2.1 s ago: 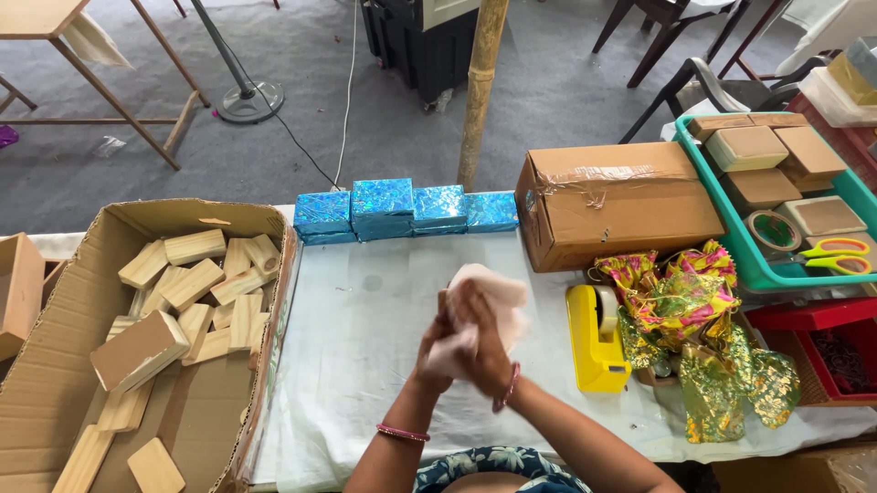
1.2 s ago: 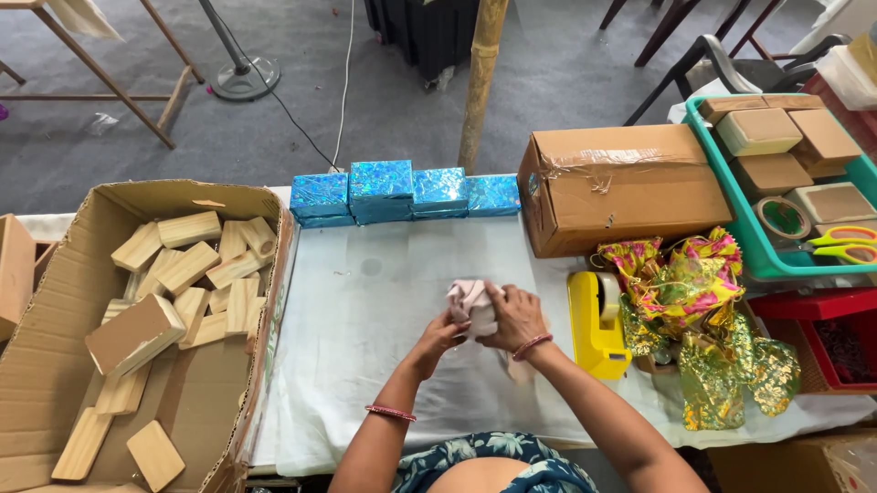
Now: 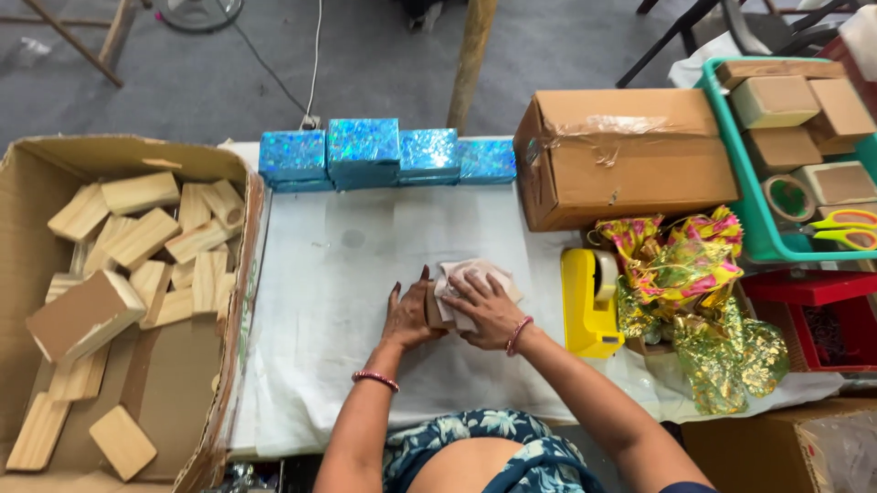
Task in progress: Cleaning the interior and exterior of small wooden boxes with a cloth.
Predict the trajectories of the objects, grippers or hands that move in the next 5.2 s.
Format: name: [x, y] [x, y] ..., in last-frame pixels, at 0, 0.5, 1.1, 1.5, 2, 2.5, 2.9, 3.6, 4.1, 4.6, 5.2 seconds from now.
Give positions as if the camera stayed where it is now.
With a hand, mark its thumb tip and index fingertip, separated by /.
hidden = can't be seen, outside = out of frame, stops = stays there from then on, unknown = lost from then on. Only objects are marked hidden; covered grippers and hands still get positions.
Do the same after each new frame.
small hinged wooden box: [449, 305] [456, 301] [461, 296] [463, 285] [458, 290] [459, 289] [461, 284] [462, 292] [466, 293] [456, 288] [458, 282]
pale pink cloth: [474, 289] [457, 285] [476, 262] [459, 286] [490, 284] [468, 285] [455, 297] [508, 280] [480, 317] [477, 288] [469, 321]
left hand: [449, 335]/[431, 279] [450, 335]/[419, 270] [451, 336]/[419, 269] [450, 330]/[425, 278] [453, 332]/[419, 268] [455, 332]/[419, 267] [451, 332]/[421, 269] [454, 332]/[420, 266] [454, 331]/[426, 270] [453, 331]/[416, 265] [455, 329]/[417, 264]
right hand: [463, 332]/[443, 291] [479, 313]/[450, 277] [477, 275]/[470, 259] [443, 310]/[430, 290] [471, 294]/[472, 287] [455, 308]/[444, 299] [440, 304]/[435, 285] [511, 289]/[504, 275] [492, 314]/[483, 305] [452, 309]/[446, 302] [456, 305]/[457, 306]

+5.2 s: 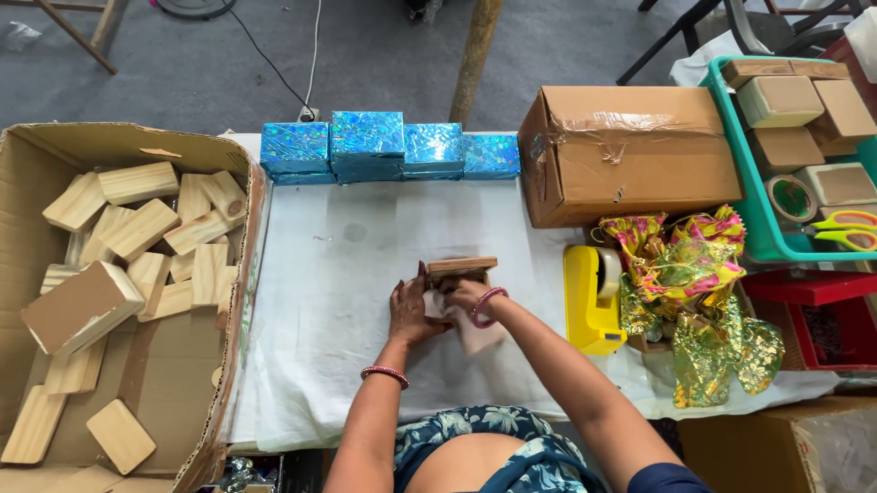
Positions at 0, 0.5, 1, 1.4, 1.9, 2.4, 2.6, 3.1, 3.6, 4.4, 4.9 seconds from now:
pale pink cloth: [467, 319] [449, 297] [468, 287] [460, 291] [466, 300] [493, 287] [464, 317] [474, 284] [472, 283] [477, 291] [508, 291]
left hand: [454, 328]/[416, 262] [452, 323]/[419, 267] [451, 322]/[416, 264] [450, 327]/[416, 265] [439, 317]/[417, 264] [453, 329]/[416, 263] [454, 320]/[417, 264] [452, 328]/[420, 266] stops
right hand: [454, 303]/[455, 304] [452, 297]/[440, 284] [439, 299]/[451, 273] [443, 317]/[435, 303] [459, 335]/[452, 331] [482, 312]/[475, 297] [480, 302]/[477, 295] [459, 298]/[451, 280] [445, 297]/[439, 283] [482, 292]/[484, 285] [481, 299]/[492, 271]

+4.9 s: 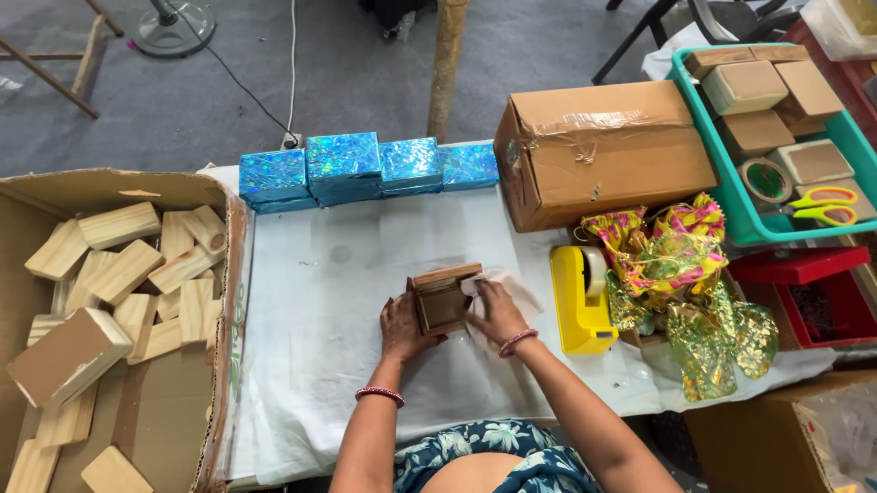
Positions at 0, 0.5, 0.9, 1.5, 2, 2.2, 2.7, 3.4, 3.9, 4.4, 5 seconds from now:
pale pink cloth: [497, 301] [472, 331] [511, 321] [483, 330] [440, 319] [458, 317] [455, 311] [477, 315] [442, 298] [447, 299] [462, 264]
left hand: [446, 342]/[406, 279] [440, 332]/[406, 279] [443, 340]/[404, 278] [442, 337]/[403, 276] [429, 328]/[416, 285] [425, 330]/[416, 284] [440, 342]/[405, 278] stops
right hand: [470, 311]/[480, 282] [457, 350]/[449, 341] [486, 336]/[480, 329] [460, 339]/[462, 334] [423, 316]/[425, 308] [427, 318]/[429, 315] [457, 326]/[455, 321] [481, 310]/[484, 301] [456, 286]/[461, 279] [455, 305]/[451, 298] [460, 286]/[451, 274]

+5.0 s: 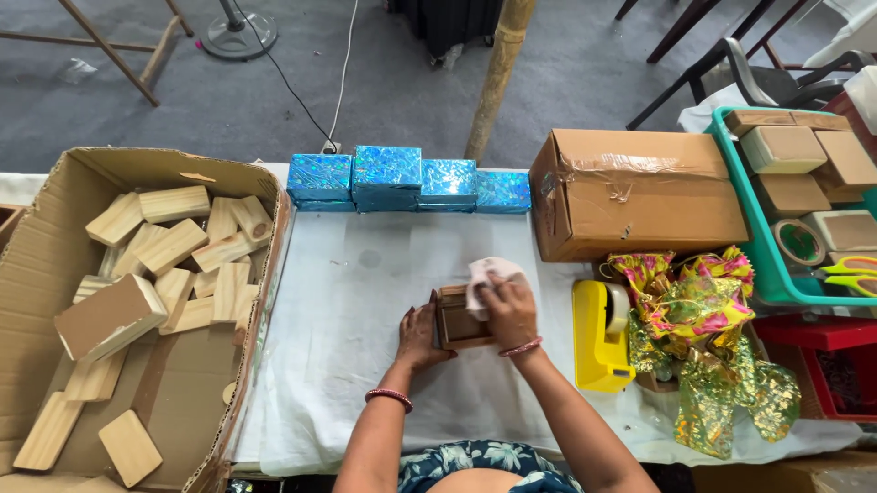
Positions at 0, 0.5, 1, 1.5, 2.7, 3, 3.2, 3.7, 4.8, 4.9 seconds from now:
pale pink cloth: [491, 281] [506, 295] [476, 284] [459, 315] [503, 317] [513, 314] [505, 310] [469, 347] [486, 322] [487, 314]
right hand: [485, 301]/[479, 289] [508, 297]/[507, 280] [464, 302]/[456, 281] [443, 342]/[438, 328] [518, 335]/[508, 327] [514, 324]/[516, 311] [493, 333]/[504, 309] [468, 361]/[466, 348] [473, 337]/[468, 329] [466, 332]/[463, 318]

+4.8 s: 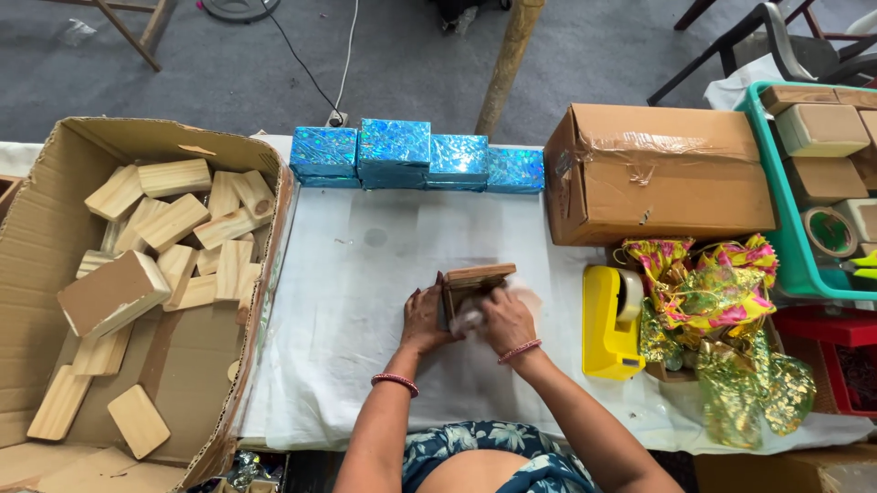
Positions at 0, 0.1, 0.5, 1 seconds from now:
pale pink cloth: [493, 307] [494, 298] [492, 299] [466, 312]
right hand: [480, 321]/[475, 313] [473, 316]/[471, 302] [478, 311]/[480, 312] [466, 299]/[464, 303]

